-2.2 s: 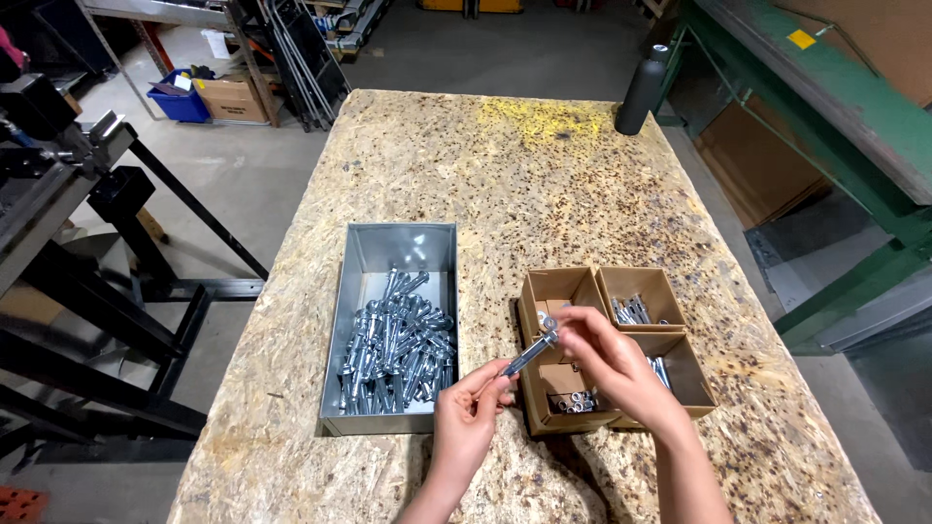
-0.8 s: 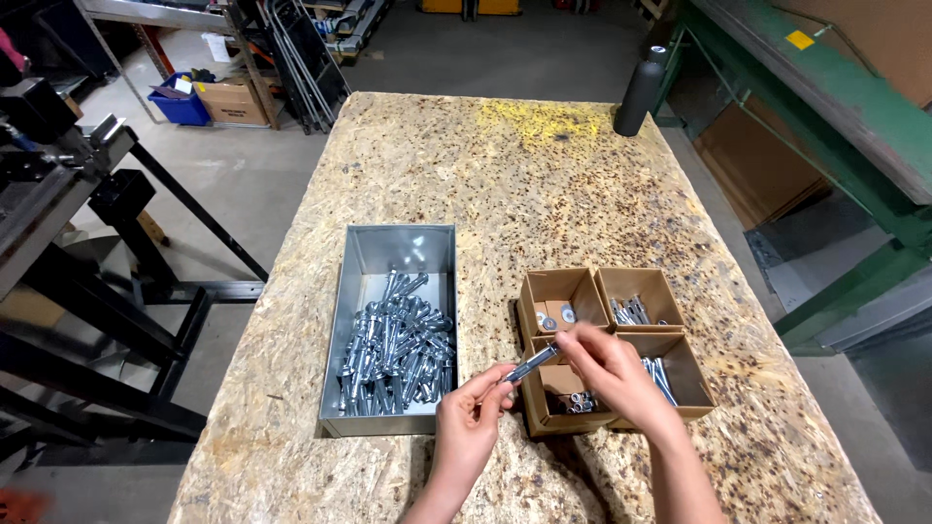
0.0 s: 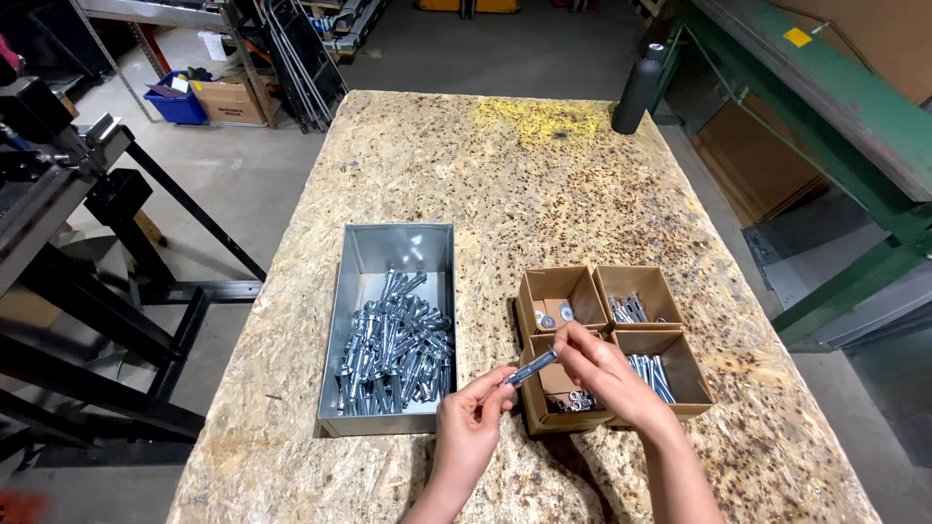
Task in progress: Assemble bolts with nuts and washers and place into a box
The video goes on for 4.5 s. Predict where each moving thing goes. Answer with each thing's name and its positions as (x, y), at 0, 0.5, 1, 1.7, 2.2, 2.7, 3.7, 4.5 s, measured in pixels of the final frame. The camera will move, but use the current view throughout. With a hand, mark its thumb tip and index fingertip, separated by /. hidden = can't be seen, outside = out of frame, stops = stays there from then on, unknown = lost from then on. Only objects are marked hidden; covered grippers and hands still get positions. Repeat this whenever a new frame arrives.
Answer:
silver anchor bolt with nut: (530, 367) (536, 371) (403, 334) (389, 346) stops
silver bolt: hidden hidden hidden hidden (653, 347) (551, 372) (516, 350) (541, 358)
left hand: (510, 392)/(515, 369) (500, 402)/(512, 368) (389, 364)/(385, 342) (383, 369)/(374, 355) (423, 359)/(407, 355) (532, 402)/(537, 387) (510, 387)/(510, 374) (526, 397)/(528, 385)
right hand: (556, 346)/(561, 364) (550, 344)/(586, 381) (634, 344)/(636, 365) (654, 382)/(649, 369) (657, 357)/(659, 348) (541, 376)/(539, 376) (619, 320)/(611, 317) (594, 302)/(587, 296)

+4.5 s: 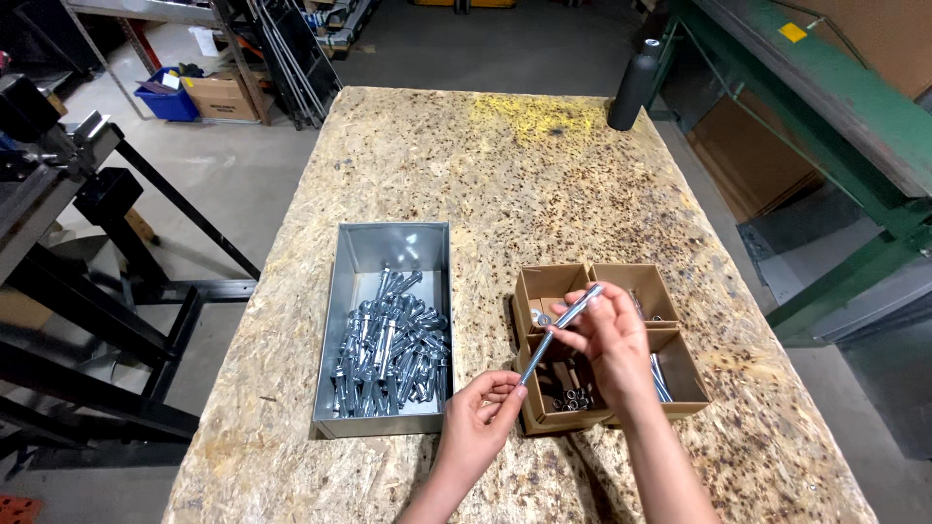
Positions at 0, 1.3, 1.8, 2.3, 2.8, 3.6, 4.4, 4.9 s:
metal sleeve: (578, 307) (528, 352) (521, 356) (520, 352) (520, 354) (534, 367) (527, 359) (529, 356)
flat metal washer: hidden hidden hidden hidden (538, 310) (548, 335) (541, 332) (540, 333)
left hand: (523, 396)/(525, 384) (516, 387)/(515, 365) (514, 388)/(514, 370) (513, 387)/(509, 368) (513, 387)/(509, 368) (526, 396)/(524, 375) (516, 388)/(515, 368) (517, 387)/(517, 368)
right hand: (590, 301)/(584, 294) (531, 350)/(532, 322) (566, 303)/(566, 297) (550, 328)/(548, 327) (541, 293)/(535, 296) (549, 336)/(538, 324) (573, 327)/(562, 320) (554, 392)/(535, 365)

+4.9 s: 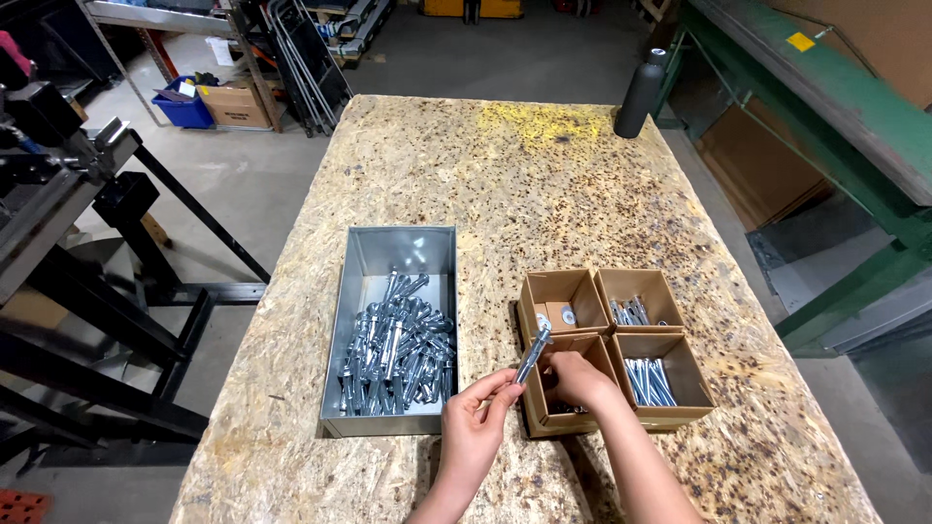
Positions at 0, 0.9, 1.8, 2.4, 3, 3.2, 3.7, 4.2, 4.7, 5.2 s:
silver bolt: (532, 357) (530, 357) (543, 367) (542, 370) (544, 367) (540, 366) (540, 367) (539, 366) (541, 370) (537, 376)
right hand: (557, 396)/(538, 368) (565, 384)/(547, 386) (570, 347)/(554, 328) (559, 346)/(557, 354) (575, 343)/(565, 342) (568, 349)/(558, 344) (568, 347)/(568, 361) (564, 356)/(550, 344) (560, 346)/(564, 364) (556, 351)/(560, 366)

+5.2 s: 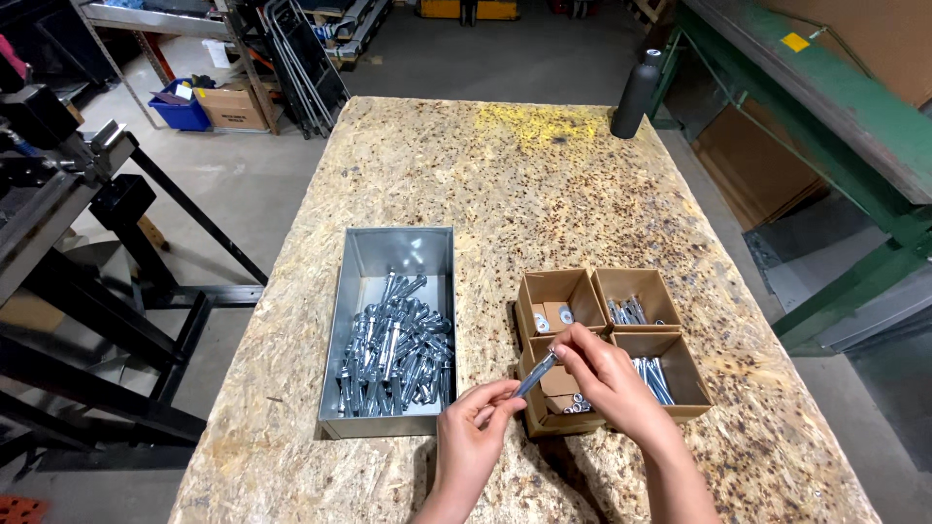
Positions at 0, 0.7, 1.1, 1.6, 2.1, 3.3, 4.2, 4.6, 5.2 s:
silver bolt: (536, 374) (495, 357) (379, 343) (386, 340) (390, 346) hidden hidden hidden hidden
silver bolt: hidden hidden hidden hidden hidden (484, 338) (499, 339) (506, 343) (517, 353)
metal sleeve: hidden hidden hidden hidden hidden hidden hidden (611, 274) (555, 308)
left hand: (517, 402)/(520, 382) (478, 390)/(475, 376) (380, 368)/(372, 362) (367, 357)/(359, 357) (378, 364)/(355, 352) (468, 373)/(473, 364) (481, 370)/(488, 364) (489, 373)/(495, 369) (496, 384)/(502, 376)
right hand: (555, 349)/(558, 364) (545, 336)/(551, 347) (646, 346)/(634, 339) (654, 376)/(657, 365) (650, 373)/(660, 367) (632, 318)/(619, 299) (605, 305)/(622, 302) (621, 269)/(614, 278) (566, 306)/(559, 299)

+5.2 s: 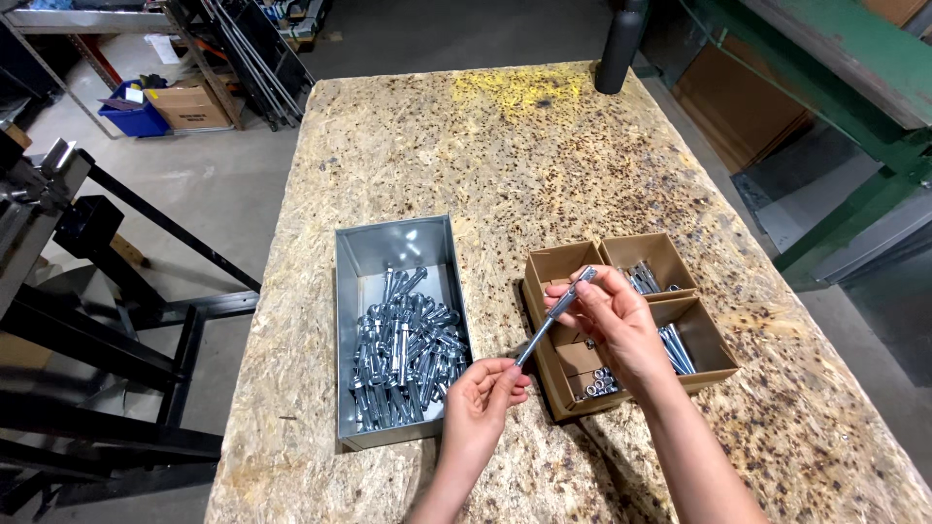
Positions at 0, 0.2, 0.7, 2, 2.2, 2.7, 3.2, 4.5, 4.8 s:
silver bolt: (534, 342) (532, 344) (520, 335) (516, 334) (515, 335) (519, 335) (517, 335) (542, 347) (541, 349)
metal sleeve: (571, 293) (552, 315) (520, 335) (516, 334) (515, 335) (519, 335) (517, 335) (542, 347) (542, 348)
left hand: (517, 378)/(521, 368) (518, 378)/(522, 364) (509, 375)/(513, 358) (505, 370)/(507, 354) (504, 369)/(506, 354) (507, 372)/(509, 355) (507, 371)/(509, 355) (530, 379)/(532, 364) (528, 379)/(529, 360)
right hand: (582, 290)/(574, 283) (559, 308)/(550, 302) (565, 273)/(568, 274) (561, 309)/(560, 308) (568, 303)/(558, 296) (569, 301)/(562, 293) (566, 303)/(561, 296) (573, 322)/(552, 303) (566, 336)/(544, 311)

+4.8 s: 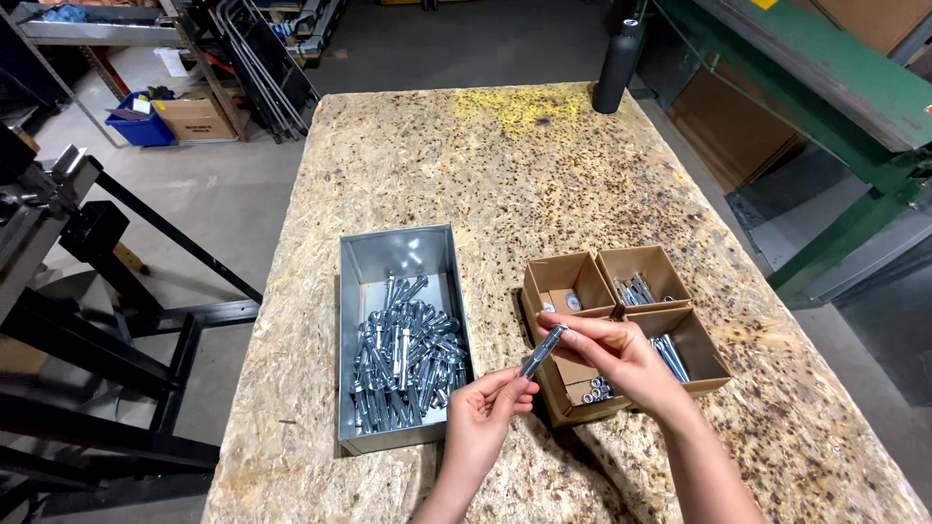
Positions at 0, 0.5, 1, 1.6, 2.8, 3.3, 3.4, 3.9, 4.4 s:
right hand: (564, 340)/(543, 316) (553, 360)/(529, 331) (573, 390)/(575, 385) (581, 385)/(578, 369) (569, 329)/(554, 313) (567, 341)/(557, 332) (560, 336)/(566, 342) (570, 337)/(553, 323) (569, 346)/(554, 328)

